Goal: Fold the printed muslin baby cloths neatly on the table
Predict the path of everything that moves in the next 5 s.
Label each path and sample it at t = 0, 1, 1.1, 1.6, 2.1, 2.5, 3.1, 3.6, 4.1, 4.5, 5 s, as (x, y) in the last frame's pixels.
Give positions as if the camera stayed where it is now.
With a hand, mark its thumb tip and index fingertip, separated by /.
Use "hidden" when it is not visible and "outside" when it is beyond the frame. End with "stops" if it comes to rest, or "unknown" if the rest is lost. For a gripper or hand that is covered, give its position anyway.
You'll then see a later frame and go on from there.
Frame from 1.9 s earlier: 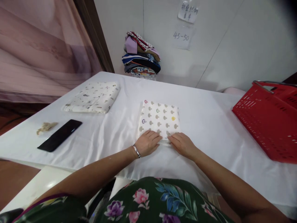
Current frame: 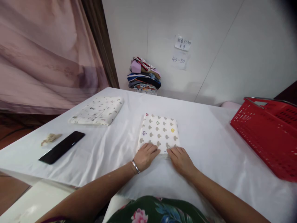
white muslin cloth with gray bear print: (159, 133) (159, 136) (159, 136) (159, 137) (159, 136) (159, 137) (161, 138) (164, 137) (165, 138) (162, 137) (161, 137)
left hand: (156, 153)/(160, 151) (149, 148)/(147, 151) (145, 140)/(144, 144) (147, 120)/(146, 117) (151, 128)/(149, 120) (152, 133)/(148, 126) (152, 136)/(150, 128) (153, 138)/(151, 129) (153, 138)/(152, 130) stops
right hand: (172, 155)/(167, 151) (175, 158)/(167, 152) (175, 158)/(168, 152) (174, 160)/(168, 152) (175, 159)/(167, 151) (176, 160)/(168, 151) (177, 123)/(177, 122) (173, 119)/(176, 118) (175, 123)/(179, 120) (148, 123)/(148, 116) (148, 125)/(147, 120)

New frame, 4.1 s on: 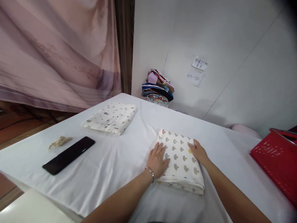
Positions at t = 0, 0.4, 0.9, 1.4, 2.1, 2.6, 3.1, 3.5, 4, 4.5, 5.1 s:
white muslin cloth with gray bear print: (180, 160) (178, 160) (177, 159) (176, 158) (178, 160) (189, 168) (192, 162) (191, 159) (193, 160) stops
left hand: (168, 160)/(166, 148) (167, 161)/(166, 149) (167, 162)/(167, 149) (157, 150)/(160, 148) (161, 162)/(156, 153) (179, 186)/(181, 184) (163, 154)/(165, 145) (161, 157)/(165, 152) (166, 164)/(173, 155) (181, 170)/(183, 167) (182, 172)/(183, 166)
right hand: (190, 144)/(194, 140) (163, 139)/(163, 131) (161, 141)/(160, 134) (173, 165)/(169, 155) (197, 174)/(199, 162) (211, 165)/(208, 158) (193, 195)/(189, 179) (205, 188)/(197, 175) (200, 188)/(196, 177) (196, 180)/(191, 174) (196, 183)/(191, 175)

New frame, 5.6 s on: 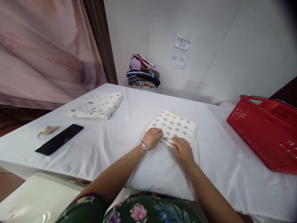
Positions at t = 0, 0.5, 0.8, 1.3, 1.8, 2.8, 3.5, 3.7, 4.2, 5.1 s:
left hand: (162, 136)/(164, 135) (161, 137)/(162, 139) (161, 140)/(163, 139) (162, 139)/(163, 137) (163, 136)/(164, 135) (161, 137)/(163, 138) (161, 138)/(163, 138) (161, 138)/(164, 137) (159, 138)/(161, 137) (150, 133)/(154, 131)
right hand: (174, 144)/(171, 139) (174, 145)/(170, 143) (172, 148)/(170, 143) (174, 146)/(170, 141) (176, 145)/(172, 138) (175, 141)/(172, 133) (164, 135)/(164, 128) (164, 135)/(163, 128) (171, 139)/(170, 131) (168, 147)/(165, 136)

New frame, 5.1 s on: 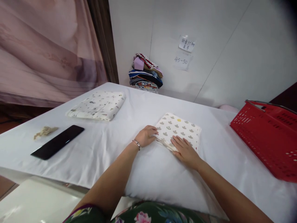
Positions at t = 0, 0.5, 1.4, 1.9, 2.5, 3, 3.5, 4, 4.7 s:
white muslin cloth with gray bear print: (178, 133) (178, 134) (175, 136) (175, 136) (171, 138) (168, 136) (164, 134) stops
left hand: (155, 136)/(159, 135) (150, 135)/(156, 135) (169, 149)/(170, 137) (167, 148)/(170, 137) (149, 127)/(156, 125) (153, 131)/(149, 119) (145, 134)/(142, 127) (141, 138)/(142, 135) (147, 129)/(144, 128)
right hand: (174, 152)/(171, 140) (175, 152)/(171, 141) (169, 128)/(170, 121) (184, 123)/(184, 121) (185, 137)/(187, 134) (182, 140)/(181, 138) (179, 143)/(178, 140) (179, 146)/(182, 138) (179, 146)/(181, 138)

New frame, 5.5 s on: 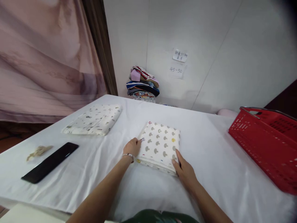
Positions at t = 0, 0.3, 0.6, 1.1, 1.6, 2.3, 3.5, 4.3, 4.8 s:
left hand: (140, 140)/(139, 144) (150, 147)/(150, 139) (150, 149)/(150, 141) (149, 149)/(149, 141) (151, 151)/(149, 141) (136, 146)/(144, 141) (148, 162)/(155, 153) (145, 169)/(147, 161) (141, 143)/(139, 147)
right hand: (175, 161)/(177, 150) (175, 161)/(176, 150) (171, 152)/(172, 141) (158, 142)/(160, 133) (171, 132)/(171, 127) (181, 146)/(180, 147) (181, 154)/(171, 144) (179, 155)/(173, 143) (148, 171)/(145, 158)

